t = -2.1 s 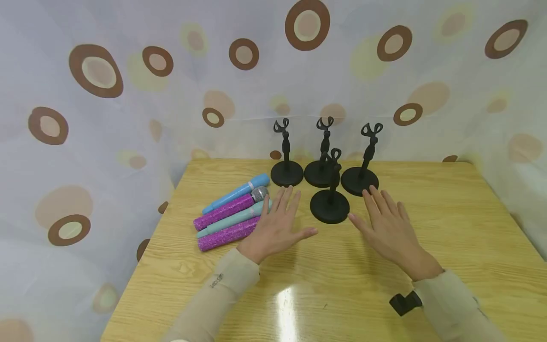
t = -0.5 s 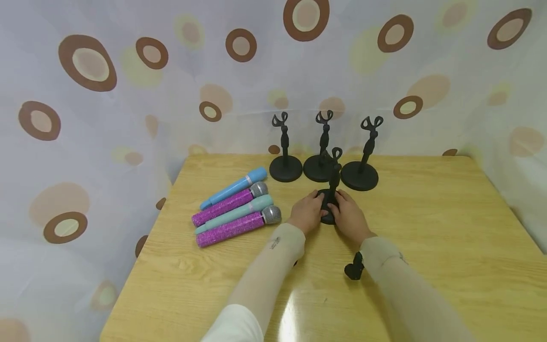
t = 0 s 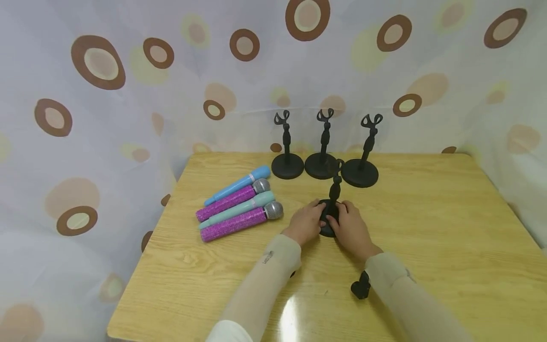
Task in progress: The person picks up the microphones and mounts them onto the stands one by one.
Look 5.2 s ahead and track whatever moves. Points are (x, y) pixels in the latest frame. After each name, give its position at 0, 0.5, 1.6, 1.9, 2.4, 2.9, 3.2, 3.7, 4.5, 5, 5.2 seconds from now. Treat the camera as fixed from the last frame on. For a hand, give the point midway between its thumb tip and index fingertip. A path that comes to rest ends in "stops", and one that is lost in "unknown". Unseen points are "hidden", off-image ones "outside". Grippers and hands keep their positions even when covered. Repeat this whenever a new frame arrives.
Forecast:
black microphone stand: (333, 200) (332, 209) (333, 225) (332, 224) (332, 224) (333, 224) (332, 224) hidden hidden (331, 224) (331, 224)
glittery purple microphone: (241, 222) (241, 222) (241, 222) (241, 222) (242, 220) (244, 225) (246, 227) (265, 217) (289, 196) (305, 183) (311, 176)
left hand: (329, 212) (329, 220) (324, 234) (293, 214) (263, 211) (262, 220) (267, 223) (279, 211) (296, 189) (308, 174) (313, 170)
right hand: (337, 209) (336, 222) (335, 240) stops

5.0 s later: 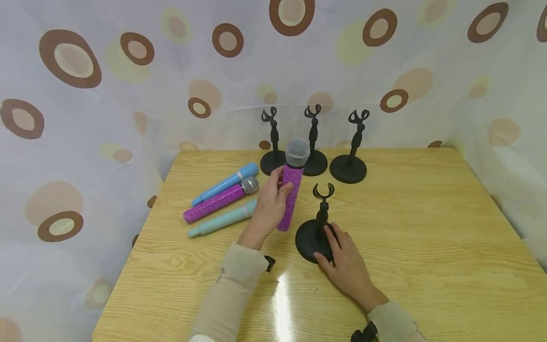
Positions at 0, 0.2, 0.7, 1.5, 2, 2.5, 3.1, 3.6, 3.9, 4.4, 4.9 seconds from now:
glittery purple microphone: (291, 182) (297, 176) (314, 169) (330, 180) (325, 185) (329, 178) (325, 174) (327, 174) (327, 175) (327, 178) (327, 182)
left hand: (296, 173) (301, 169) (318, 164) (337, 179) (333, 187) (334, 180) (327, 182) (326, 183) (325, 182) (326, 183) (328, 186)
right hand: (324, 238) (324, 238) (324, 238) (325, 238) (325, 237) (325, 238) (325, 237) (338, 187) (329, 181) (331, 185) (330, 196)

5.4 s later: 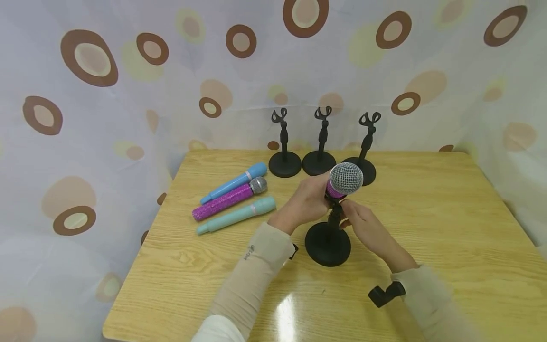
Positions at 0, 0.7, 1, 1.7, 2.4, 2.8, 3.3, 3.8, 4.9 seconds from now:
left hand: (340, 190) (337, 192) (334, 209) (346, 215) (348, 216) (350, 217) (343, 216) (342, 218) (340, 210)
right hand: (339, 205) (329, 233) (328, 234) (330, 233) (329, 231) (330, 234) stops

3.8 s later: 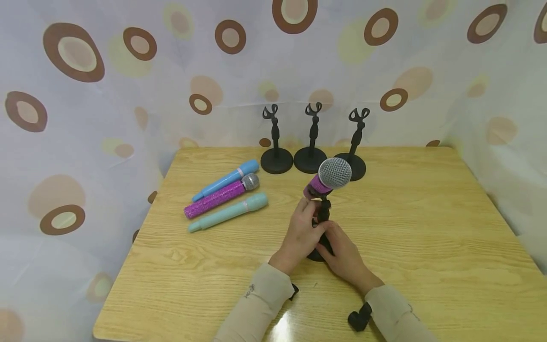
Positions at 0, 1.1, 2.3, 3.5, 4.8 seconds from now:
glittery purple microphone: (324, 181) (337, 184) (330, 168) (333, 155) (334, 151)
left hand: (333, 213) (331, 205) (334, 196) (336, 186) (337, 184)
right hand: (321, 230) (323, 232) (321, 231) (320, 228) (329, 210)

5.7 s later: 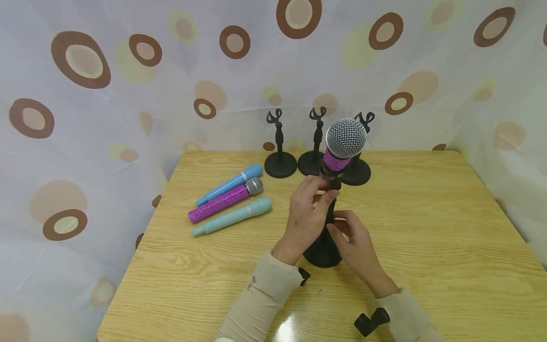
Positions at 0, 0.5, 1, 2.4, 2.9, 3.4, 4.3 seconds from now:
left hand: (342, 189) (342, 189) (341, 189) (341, 213) (344, 216) stops
right hand: (333, 218) (333, 218) (332, 218) (329, 224) (330, 228) stops

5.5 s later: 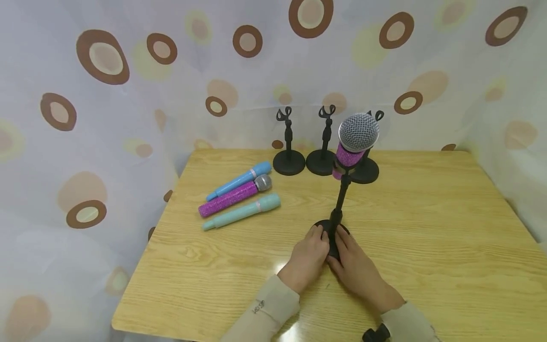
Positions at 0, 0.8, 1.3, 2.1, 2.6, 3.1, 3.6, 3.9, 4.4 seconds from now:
black microphone stand: (338, 211) (363, 192) (382, 185) (410, 172) (415, 170) stops
glittery purple microphone: (350, 151) (382, 129) (407, 120) (440, 106) (445, 104) stops
black microphone stand: (367, 157) (367, 157) (367, 157) (367, 157) (367, 157) (367, 157) (375, 131) (374, 130) (373, 142)
left hand: (330, 238) (351, 219) (368, 213) (391, 214) (375, 201) (359, 184) (357, 183) stops
right hand: (335, 239) (356, 223) (374, 215) (399, 204) (403, 204) (372, 183) (367, 181) (364, 181) (363, 189)

